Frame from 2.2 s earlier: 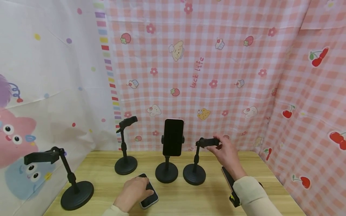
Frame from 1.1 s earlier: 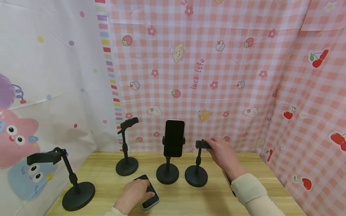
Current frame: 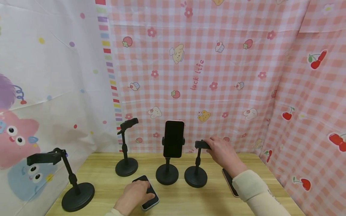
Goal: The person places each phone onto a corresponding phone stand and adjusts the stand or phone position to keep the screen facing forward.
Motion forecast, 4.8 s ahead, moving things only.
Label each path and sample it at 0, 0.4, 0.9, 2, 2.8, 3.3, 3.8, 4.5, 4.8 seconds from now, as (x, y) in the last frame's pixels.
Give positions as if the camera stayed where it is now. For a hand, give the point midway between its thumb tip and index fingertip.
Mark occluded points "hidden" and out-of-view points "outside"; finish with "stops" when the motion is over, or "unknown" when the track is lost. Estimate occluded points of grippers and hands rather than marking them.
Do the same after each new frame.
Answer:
right hand: (202, 145) (204, 143) (209, 143) (227, 165) (228, 177) (230, 181) (229, 182) stops

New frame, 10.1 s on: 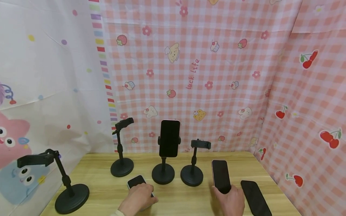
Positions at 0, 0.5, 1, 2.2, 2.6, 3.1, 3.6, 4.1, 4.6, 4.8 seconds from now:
pink-edged smartphone: (221, 176) (222, 177) (221, 176) (220, 173) (219, 171) (218, 167) (216, 161) (213, 157) (207, 151) (206, 150)
left hand: (155, 193) (157, 193) (158, 193) (174, 181) (180, 174) (188, 167) (191, 158) (191, 150) (192, 143) (193, 141)
right hand: (219, 185) (219, 184) (219, 182) (218, 179) (217, 176) (215, 172) (212, 167) (209, 162) (203, 157) (202, 156)

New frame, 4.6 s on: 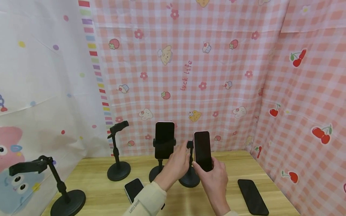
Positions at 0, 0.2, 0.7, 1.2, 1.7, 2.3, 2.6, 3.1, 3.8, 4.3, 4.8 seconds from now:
pink-edged smartphone: (203, 151) (201, 150) (199, 147) (199, 145) (199, 144) (200, 144) (200, 143) (200, 143) (199, 143) stops
left hand: (187, 144) (188, 142) (189, 141) (191, 144) (193, 145) (194, 148) (193, 147) (192, 141) (191, 141) stops
right hand: (199, 157) (197, 156) (195, 154) (195, 152) (196, 151) (196, 150) (196, 150) (198, 150) (198, 150) (202, 145) (202, 140)

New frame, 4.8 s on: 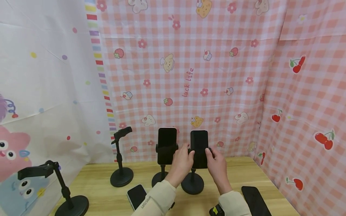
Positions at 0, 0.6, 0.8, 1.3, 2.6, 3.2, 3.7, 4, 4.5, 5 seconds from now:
left hand: (191, 146) (191, 148) (191, 148) (189, 148) (189, 147) (189, 147) (191, 156) (190, 159) (191, 164) (189, 174)
right hand: (204, 145) (203, 146) (203, 146) (203, 145) (203, 146) (203, 146) (204, 151) (205, 156) (205, 163) (203, 173)

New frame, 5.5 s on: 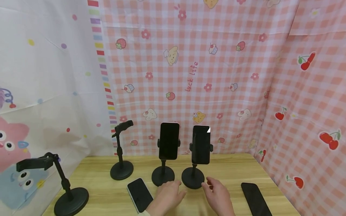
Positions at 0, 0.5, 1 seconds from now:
left hand: (183, 185) (172, 196) (156, 200)
right hand: (201, 177) (198, 190) (195, 205)

